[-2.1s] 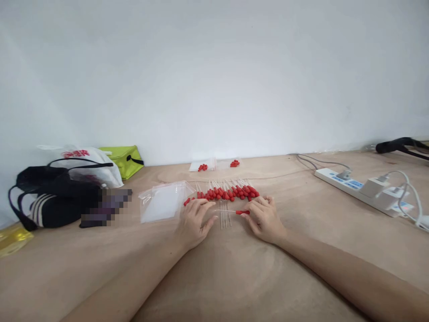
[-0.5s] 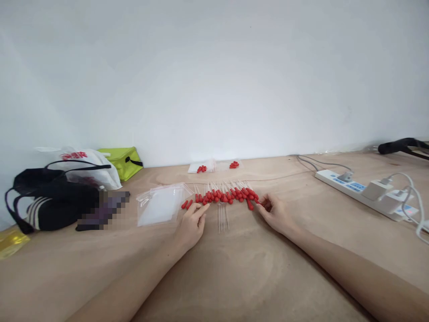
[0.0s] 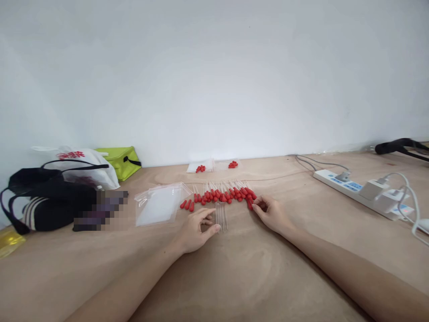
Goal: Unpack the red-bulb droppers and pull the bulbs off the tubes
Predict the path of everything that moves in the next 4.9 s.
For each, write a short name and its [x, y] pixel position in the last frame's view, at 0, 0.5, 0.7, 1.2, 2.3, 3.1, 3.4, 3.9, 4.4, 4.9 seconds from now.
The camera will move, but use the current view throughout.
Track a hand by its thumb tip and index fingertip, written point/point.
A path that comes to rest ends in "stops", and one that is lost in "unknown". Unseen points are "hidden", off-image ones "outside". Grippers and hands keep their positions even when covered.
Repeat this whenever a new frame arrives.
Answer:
red rubber dropper bulb: hidden hidden [204, 200] [203, 196] [210, 220] [176, 202] [178, 202] [182, 205] stops
clear glass dropper tube: hidden hidden [204, 189] [204, 187] [224, 220] [232, 211] [230, 212] [230, 216] [231, 220] hidden
clear glass dropper tube: hidden hidden hidden hidden hidden hidden hidden hidden [226, 190] [217, 203]
left hand: [218, 227]/[218, 211] [219, 231]/[218, 211] [214, 218]/[212, 207] [210, 194]/[206, 197] [209, 224]/[212, 218] [176, 204]/[179, 198] [182, 199]/[180, 196] [210, 206]/[209, 209] [207, 211]/[210, 212] [210, 209]/[212, 212]
right hand: [255, 205]/[254, 208] [257, 204]/[257, 207] [259, 203]/[258, 207] [258, 202]/[256, 207] [225, 221]/[222, 220] [240, 215]/[233, 212] [234, 213]/[233, 215] [220, 222]/[225, 216] [224, 202]/[228, 200] [228, 200]/[228, 201]

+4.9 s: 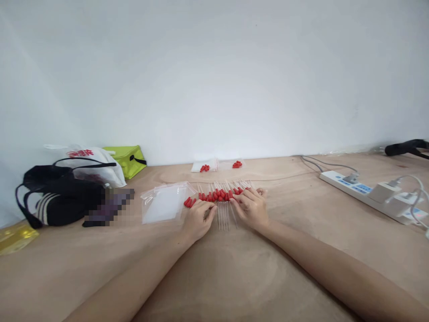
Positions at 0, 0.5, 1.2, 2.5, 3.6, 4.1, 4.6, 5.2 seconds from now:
red rubber dropper bulb: [232, 199] [214, 212] [208, 234] [187, 210] hidden [186, 212] stops
clear glass dropper tube: [222, 202] [225, 210] [221, 234] [214, 214] hidden [217, 215] stops
red rubber dropper bulb: hidden hidden [200, 198] [200, 198] [204, 192] [218, 222] [218, 228] [178, 198]
clear glass dropper tube: hidden hidden [199, 188] [199, 188] [208, 180] [228, 222] [228, 228] [233, 213]
left hand: [215, 208]/[217, 211] [218, 214]/[220, 213] [207, 235]/[207, 238] [191, 210]/[188, 209] [204, 192]/[203, 197] [213, 224]/[214, 222] [216, 227]/[213, 232] [178, 202]/[183, 199]
right hand: [233, 199]/[233, 200] [227, 218]/[223, 209] [226, 234]/[230, 235] [213, 213]/[218, 216] [221, 216]/[224, 207] [229, 221]/[228, 220] [232, 227]/[232, 229] [237, 212]/[233, 211]

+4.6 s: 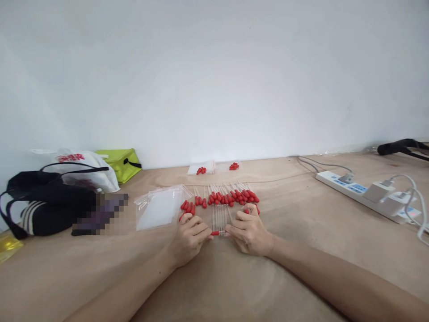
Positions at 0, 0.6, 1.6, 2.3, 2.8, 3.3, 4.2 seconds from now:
red rubber dropper bulb: [214, 233] [174, 203] [176, 212] [178, 215] [179, 217] [179, 217] hidden
clear glass dropper tube: [225, 233] [230, 217] [209, 219] stops
red rubber dropper bulb: [196, 201] [196, 201] [196, 201] [193, 198] [216, 227] [217, 233] [183, 213]
clear glass dropper tube: [195, 191] [195, 191] [195, 191] [196, 189] [228, 224] [227, 233] [235, 220]
left hand: [212, 233]/[209, 237] [173, 207]/[178, 203] [180, 210]/[177, 211] [193, 195]/[191, 206] [211, 229]/[210, 232] [218, 232]/[216, 233] [186, 212]/[190, 213]
right hand: [229, 232]/[230, 233] [234, 216]/[230, 215] [197, 235]/[210, 225] [245, 213]/[243, 215] [230, 231]/[225, 218] [228, 231]/[227, 232] [239, 222]/[238, 223]

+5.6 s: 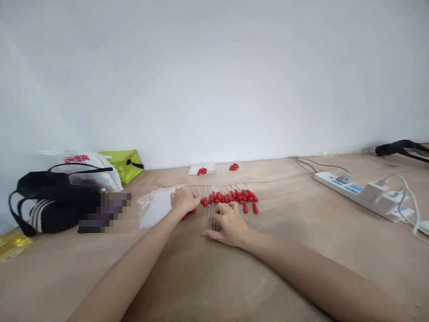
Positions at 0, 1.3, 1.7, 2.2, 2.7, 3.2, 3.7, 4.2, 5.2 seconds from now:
red rubber dropper bulb: [199, 198] [213, 229] [214, 234] [175, 204] [175, 206] [169, 208] [163, 210] stops
clear glass dropper tube: [198, 189] [224, 229] [224, 233] [229, 217] [208, 217] [204, 222] [207, 220] stops
red rubber dropper bulb: hidden [201, 203] [201, 203] [201, 203] [201, 203] [201, 203] [201, 202] [204, 216] [217, 228]
clear glass dropper tube: hidden [203, 192] [203, 192] [203, 192] [203, 192] [203, 192] [204, 191] [217, 209] [226, 227]
left hand: [203, 195]/[196, 202] [213, 230]/[216, 229] [211, 232]/[214, 237] [173, 208]/[177, 203] [179, 206]/[177, 203] [188, 209]/[188, 208] [203, 200]/[198, 206] [200, 216]/[199, 217] [214, 226]/[215, 231]
right hand: [205, 235]/[214, 226] [230, 229]/[227, 230] [230, 232]/[232, 235] [241, 219]/[236, 218] [209, 209]/[209, 212] [194, 236]/[204, 221] [234, 222]/[233, 220] [233, 222]/[229, 202] [229, 225]/[228, 227]

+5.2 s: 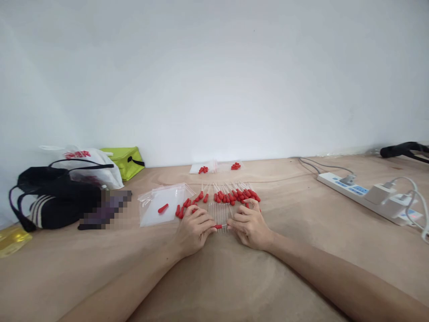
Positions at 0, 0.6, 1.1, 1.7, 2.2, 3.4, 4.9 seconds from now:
red rubber dropper bulb: [218, 227] [186, 218] [167, 202] [173, 210] stops
clear glass dropper tube: [227, 227] [242, 218] [213, 203] [206, 217] stops
red rubber dropper bulb: hidden hidden hidden hidden hidden [210, 231] [164, 202]
clear glass dropper tube: hidden hidden hidden hidden hidden [222, 229] [232, 201]
left hand: [216, 226]/[216, 230] [185, 220]/[189, 221] [168, 204]/[165, 199] [175, 208]/[174, 207] [168, 206]/[170, 204] [203, 234]/[204, 232] [166, 204]/[169, 199]
right hand: [230, 225]/[229, 227] [245, 220]/[243, 222] [219, 207]/[215, 208] [196, 229]/[203, 220] [202, 228]/[208, 218] [227, 236]/[223, 222] [244, 209]/[236, 204]

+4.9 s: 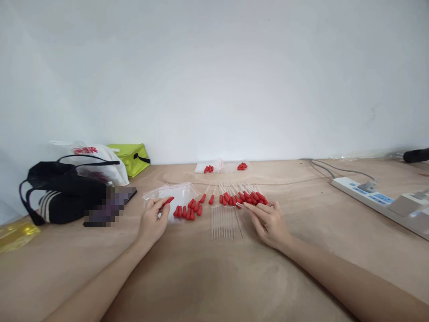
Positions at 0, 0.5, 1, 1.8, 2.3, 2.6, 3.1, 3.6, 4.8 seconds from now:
red rubber dropper bulb: [168, 201] [172, 209] [172, 209] [175, 211] stops
clear glass dropper tube: [240, 205] [213, 216] [208, 223] [212, 220] [212, 220] [212, 220] [212, 220] [212, 220] hidden
red rubber dropper bulb: [202, 199] [202, 199] [202, 199] [199, 190] [221, 235] [222, 238] [223, 246] [222, 246] [163, 206]
clear glass dropper tube: [207, 189] [207, 189] [207, 189] [207, 179] [234, 235] [233, 239] [233, 245] [233, 245] [210, 220]
left hand: [170, 204]/[173, 198] [175, 206]/[172, 206] [174, 205]/[173, 204] [200, 192]/[198, 195] [220, 235]/[218, 237] [225, 240]/[224, 239] [223, 247]/[218, 250] [220, 247]/[217, 252] [170, 205]/[165, 205]
right hand: [252, 213]/[243, 207] [220, 210]/[217, 212] [195, 237]/[206, 223] [239, 222]/[237, 214] [235, 235]/[232, 231] [235, 238]/[232, 237] [237, 244]/[237, 245] [239, 246]/[238, 247] [209, 214]/[208, 217]

